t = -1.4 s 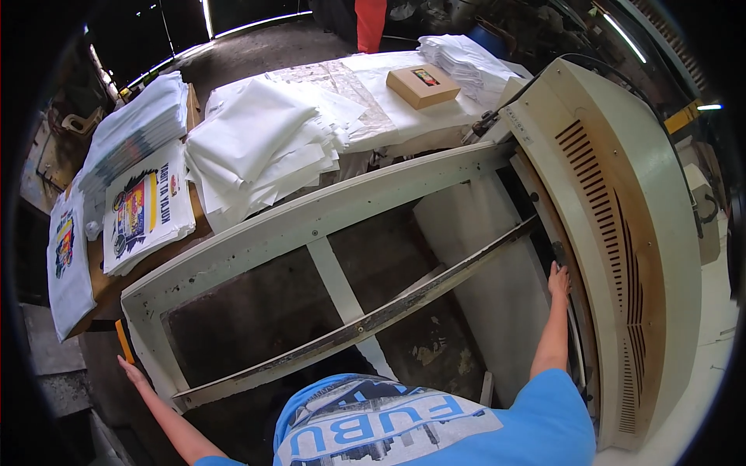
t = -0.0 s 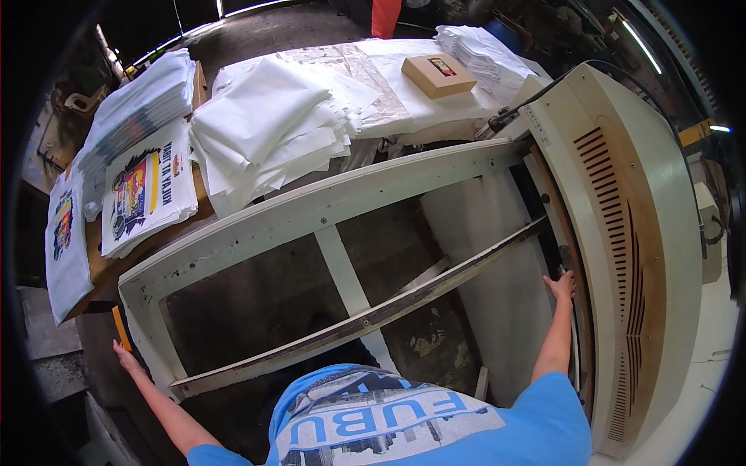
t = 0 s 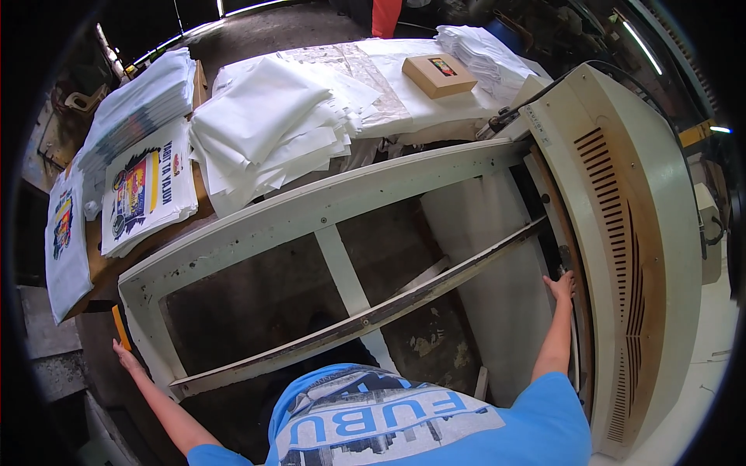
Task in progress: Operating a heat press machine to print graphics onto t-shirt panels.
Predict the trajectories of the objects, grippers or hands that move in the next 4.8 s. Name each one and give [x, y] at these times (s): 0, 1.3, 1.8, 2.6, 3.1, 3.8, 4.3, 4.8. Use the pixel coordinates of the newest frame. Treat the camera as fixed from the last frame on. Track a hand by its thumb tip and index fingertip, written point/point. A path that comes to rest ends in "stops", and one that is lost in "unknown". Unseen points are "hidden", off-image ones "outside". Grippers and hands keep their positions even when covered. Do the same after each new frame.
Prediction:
left hand: [111, 339]/[112, 335] [107, 280]/[102, 272] [111, 318]/[100, 302] [127, 360]/[107, 334] [113, 336]/[102, 334] [107, 339]/[107, 349] [144, 390]/[148, 392] [249, 428]/[251, 428]
right hand: [545, 279]/[570, 272] [539, 279]/[569, 275] [553, 276]/[561, 275] [556, 274]/[561, 272] [556, 275]/[562, 272] [555, 275]/[561, 272] [484, 222]/[498, 201] [230, 225]/[211, 205]

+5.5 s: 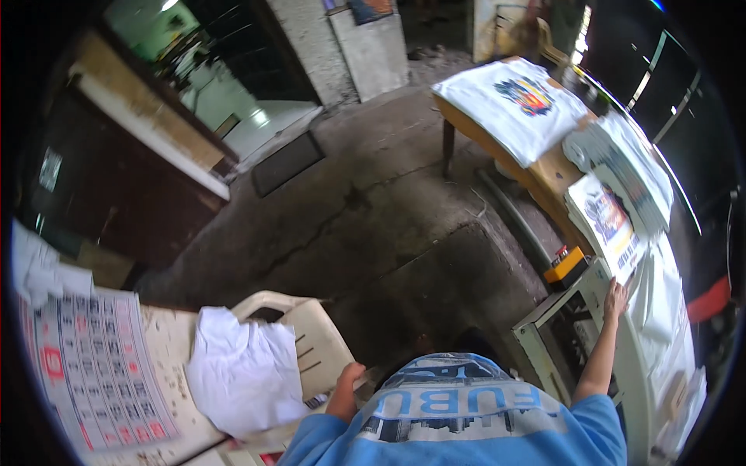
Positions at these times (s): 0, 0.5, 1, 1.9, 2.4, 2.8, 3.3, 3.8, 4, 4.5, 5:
left hand: [363, 367]/[362, 370] [387, 294]/[386, 295] [365, 195]/[361, 207] [406, 94]/[407, 99] [437, 98]/[435, 101] [436, 97]/[433, 98] [440, 91]/[437, 92] [447, 89]/[441, 86] [447, 90]/[442, 88] [446, 87]/[443, 86] [433, 99]/[432, 100]
right hand: [612, 278]/[614, 283] [619, 292]/[622, 297] [507, 140]/[508, 130] [447, 102]/[448, 100] [449, 99]/[453, 102] [476, 97]/[482, 94] [455, 93]/[454, 93] [450, 90]/[451, 89] [456, 90]/[457, 91] [475, 90]/[480, 87] [444, 99]/[445, 100]

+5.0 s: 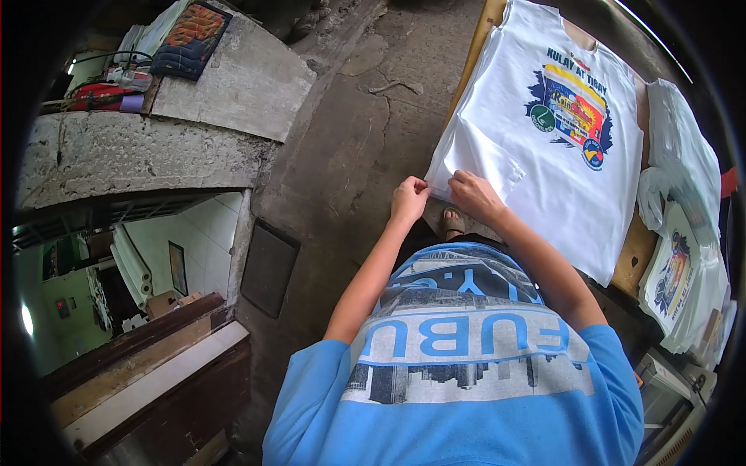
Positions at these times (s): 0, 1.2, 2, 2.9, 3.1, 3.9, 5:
left hand: [427, 186]/[423, 184] [438, 178]/[438, 179] [430, 191]/[429, 194] [429, 182]/[425, 185] [425, 173]/[422, 176] [434, 163]/[435, 169] [454, 162]/[444, 161]
right hand: [454, 192]/[454, 191] [462, 182]/[465, 179] [451, 188]/[453, 180] [447, 186]/[447, 177] [446, 184]/[448, 181] [460, 174]/[459, 169] [507, 159]/[511, 156]

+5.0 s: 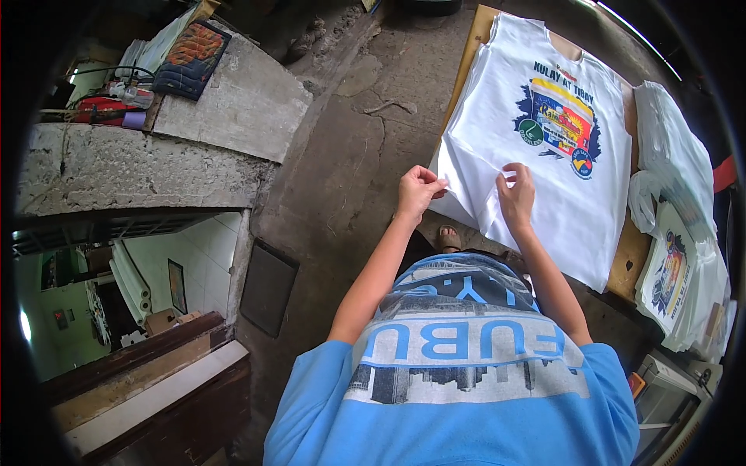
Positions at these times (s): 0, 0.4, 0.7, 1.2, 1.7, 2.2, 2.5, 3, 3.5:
left hand: [448, 179]/[438, 178] [457, 177]/[439, 169] [448, 173]/[439, 168] [424, 175]/[418, 168] [424, 195]/[421, 194] [428, 200]/[423, 198] [439, 185]/[439, 188] [427, 205]/[423, 209] [425, 201]/[420, 202]
right hand: [499, 174]/[504, 172] [453, 191]/[463, 169] [472, 175]/[475, 180] [499, 174]/[502, 172] [442, 201]/[443, 192] [453, 184]/[450, 181] [451, 196]/[452, 189] [450, 198]/[449, 189] [440, 200]/[441, 196]

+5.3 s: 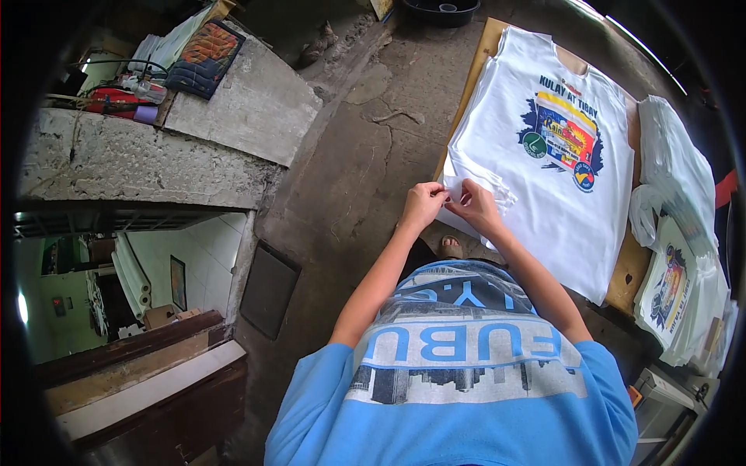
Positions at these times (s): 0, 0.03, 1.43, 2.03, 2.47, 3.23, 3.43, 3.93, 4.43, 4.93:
left hand: [445, 191]/[445, 193] [446, 191]/[446, 192] [428, 206]/[424, 206] [431, 204]/[426, 204] [434, 198]/[430, 198] [433, 202]/[428, 193] [433, 200]/[432, 198] [442, 197]/[438, 198] [433, 199]/[430, 199] [421, 210]/[417, 206]
right hand: [454, 201]/[463, 197] [454, 199]/[463, 195] [456, 199]/[460, 199] [444, 207]/[449, 206] [445, 207]/[450, 207] [451, 203]/[455, 204] [452, 204]/[456, 204] [449, 203]/[451, 201] [460, 196]/[463, 197] [496, 193]/[503, 179]

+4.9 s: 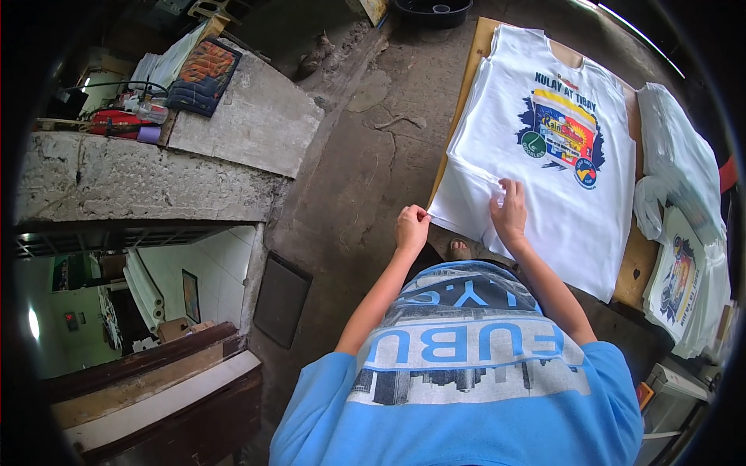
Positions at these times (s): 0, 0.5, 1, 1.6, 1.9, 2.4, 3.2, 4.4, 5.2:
left hand: [425, 217]/[420, 213] [440, 204]/[430, 200] [429, 208]/[424, 201] [424, 205]/[424, 209] [431, 190]/[447, 194] [429, 208]/[433, 208] [463, 198]/[453, 173] stops
right hand: [497, 196]/[502, 182] [454, 215]/[453, 208] [462, 206]/[463, 206] [474, 195]/[482, 179] [457, 203]/[460, 197] [450, 232]/[454, 222] [537, 200]/[549, 184] [590, 257]/[609, 258] [591, 255]/[610, 256]

